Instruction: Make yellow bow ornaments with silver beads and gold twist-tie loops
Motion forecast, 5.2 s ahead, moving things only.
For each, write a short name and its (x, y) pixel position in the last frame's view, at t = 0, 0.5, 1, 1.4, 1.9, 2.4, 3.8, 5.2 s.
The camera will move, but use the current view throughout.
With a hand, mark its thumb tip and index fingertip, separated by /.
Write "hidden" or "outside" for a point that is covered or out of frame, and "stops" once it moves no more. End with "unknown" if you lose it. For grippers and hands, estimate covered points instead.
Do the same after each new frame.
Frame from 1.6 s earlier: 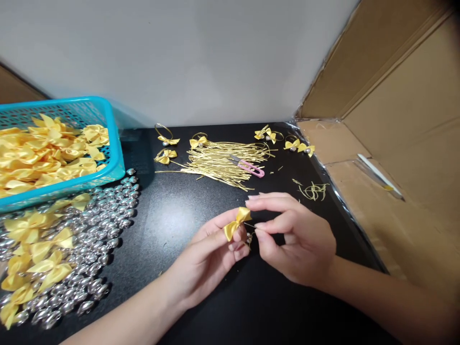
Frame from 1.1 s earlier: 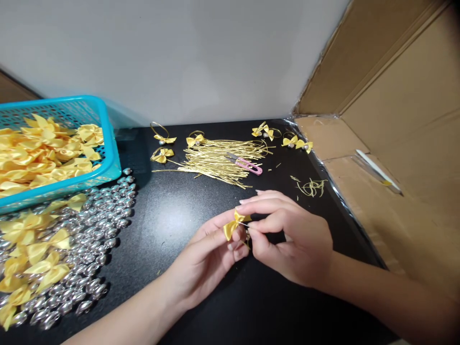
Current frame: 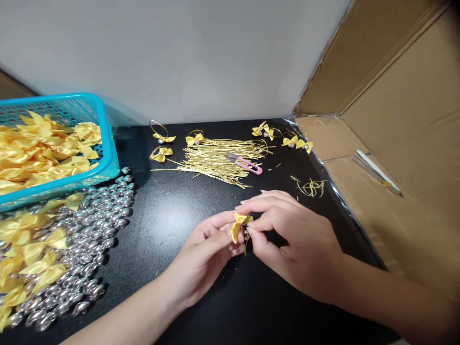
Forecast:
yellow satin bow: (239, 224) (232, 225) (234, 228) (229, 232) (228, 230) (232, 225) (226, 215) (240, 224)
gold twist tie with silver bead: (247, 237) (244, 232) (244, 228) (242, 234) (241, 234) (241, 235) (234, 236) (242, 236)
left hand: (242, 228)/(244, 233) (238, 233)/(237, 223) (239, 234)/(242, 228) (239, 234)/(241, 234) (234, 231)/(237, 231) (233, 228)/(240, 225) (231, 218)/(229, 217) (245, 228)/(244, 229)
right hand: (251, 227)/(254, 239) (249, 219)/(253, 234) (242, 221)/(250, 233) (241, 240)/(242, 238) (242, 229)/(248, 235) (242, 222)/(245, 231) (239, 227)/(248, 242) (247, 227)/(259, 239)

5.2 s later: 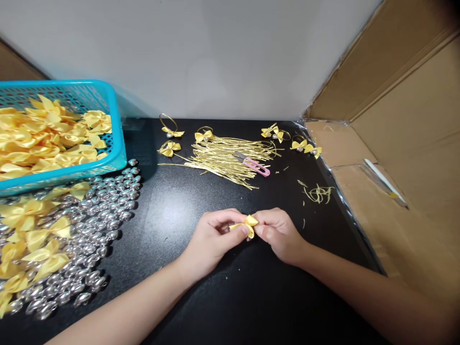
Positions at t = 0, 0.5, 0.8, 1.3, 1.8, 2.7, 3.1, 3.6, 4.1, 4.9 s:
yellow satin bow: (247, 225) (249, 229) (250, 226) (247, 226) (239, 218) (241, 226) (232, 231) (238, 235) (235, 230) (237, 235)
gold twist tie with silver bead: (249, 238) (246, 240) (244, 242) (241, 245) (247, 239) (247, 242) (243, 249) (243, 253) (240, 249) (238, 256)
left hand: (253, 230)/(251, 230) (252, 236)/(258, 225) (248, 226)/(258, 218) (249, 227)/(252, 217) (239, 224)/(246, 214) (247, 225)/(250, 221) (237, 232)/(237, 217) (244, 238)/(241, 217) (238, 222)/(236, 218) (247, 238)/(241, 221)
right hand: (254, 228)/(266, 242) (247, 227)/(250, 242) (247, 227)/(240, 242) (250, 230)/(249, 249) (256, 216)/(254, 208) (241, 219)/(240, 222) (235, 230)/(231, 225) (240, 227)/(236, 225) (236, 227)/(232, 224) (243, 228)/(241, 237)

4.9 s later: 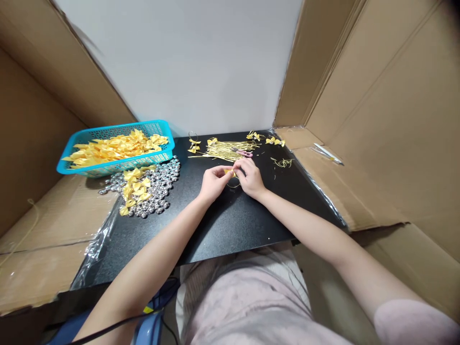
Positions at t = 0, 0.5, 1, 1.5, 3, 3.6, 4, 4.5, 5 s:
right hand: (235, 168)/(234, 173) (231, 170)/(229, 173) (233, 170)/(232, 174) (232, 171)/(230, 177) (233, 164)/(233, 165) (232, 170)/(231, 173) (235, 169)/(232, 173) (230, 168)/(230, 161) (229, 172)/(229, 171)

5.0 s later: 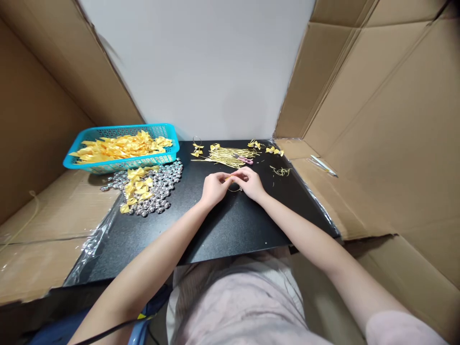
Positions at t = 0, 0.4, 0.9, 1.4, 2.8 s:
yellow satin bow: (231, 178) (232, 178) (233, 178) (234, 178) (236, 170)
left hand: (234, 179)/(231, 176) (230, 180)/(232, 180) (233, 179)/(233, 180) (235, 181)/(238, 179) (229, 168)/(228, 172)

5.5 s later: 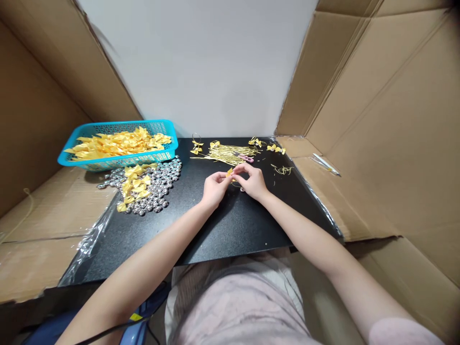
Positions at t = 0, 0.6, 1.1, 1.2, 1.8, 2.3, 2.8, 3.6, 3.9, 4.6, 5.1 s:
yellow satin bow: (231, 174) (231, 173) (231, 175) (230, 174) (231, 176) (231, 176) (232, 175) (235, 177) (237, 172) (242, 167) (244, 170)
gold twist tie with silver bead: (240, 187) hidden hidden hidden (241, 188) (241, 187) (240, 186) (241, 185) (241, 180) (240, 173) (240, 174)
right hand: (232, 176)/(234, 174) (233, 174)/(237, 173) (233, 175)/(237, 175) (232, 175)/(235, 172) (232, 175)/(231, 178) (234, 174)/(232, 175) (235, 172)/(233, 172) (241, 175)/(241, 179) (242, 172)/(243, 174) (245, 165)/(248, 165) (244, 167)/(247, 170)

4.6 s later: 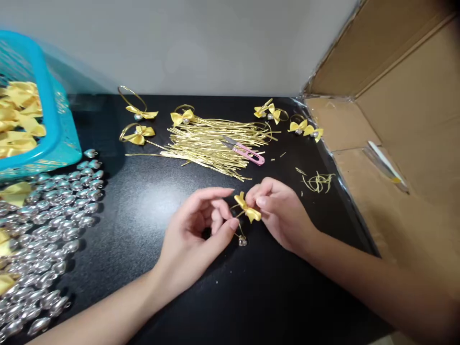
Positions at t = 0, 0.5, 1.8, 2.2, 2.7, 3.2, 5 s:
yellow satin bow: (247, 207) (248, 210) (229, 206) (228, 205) (228, 207) (231, 204) (231, 217)
gold twist tie with silver bead: (241, 232) (241, 234) (240, 235) (240, 236) (239, 238) (237, 234) (205, 214)
left hand: (237, 220)/(236, 197) (238, 225)/(236, 215) (233, 213)/(231, 195) (237, 212)/(235, 194) (236, 210)/(231, 193) (225, 209)/(229, 199) unknown
right hand: (254, 203)/(261, 205) (250, 204)/(256, 208) (240, 214)/(232, 217) (240, 210)/(233, 218) (239, 211)/(229, 218) (236, 207)/(239, 207) (236, 221)/(245, 241)

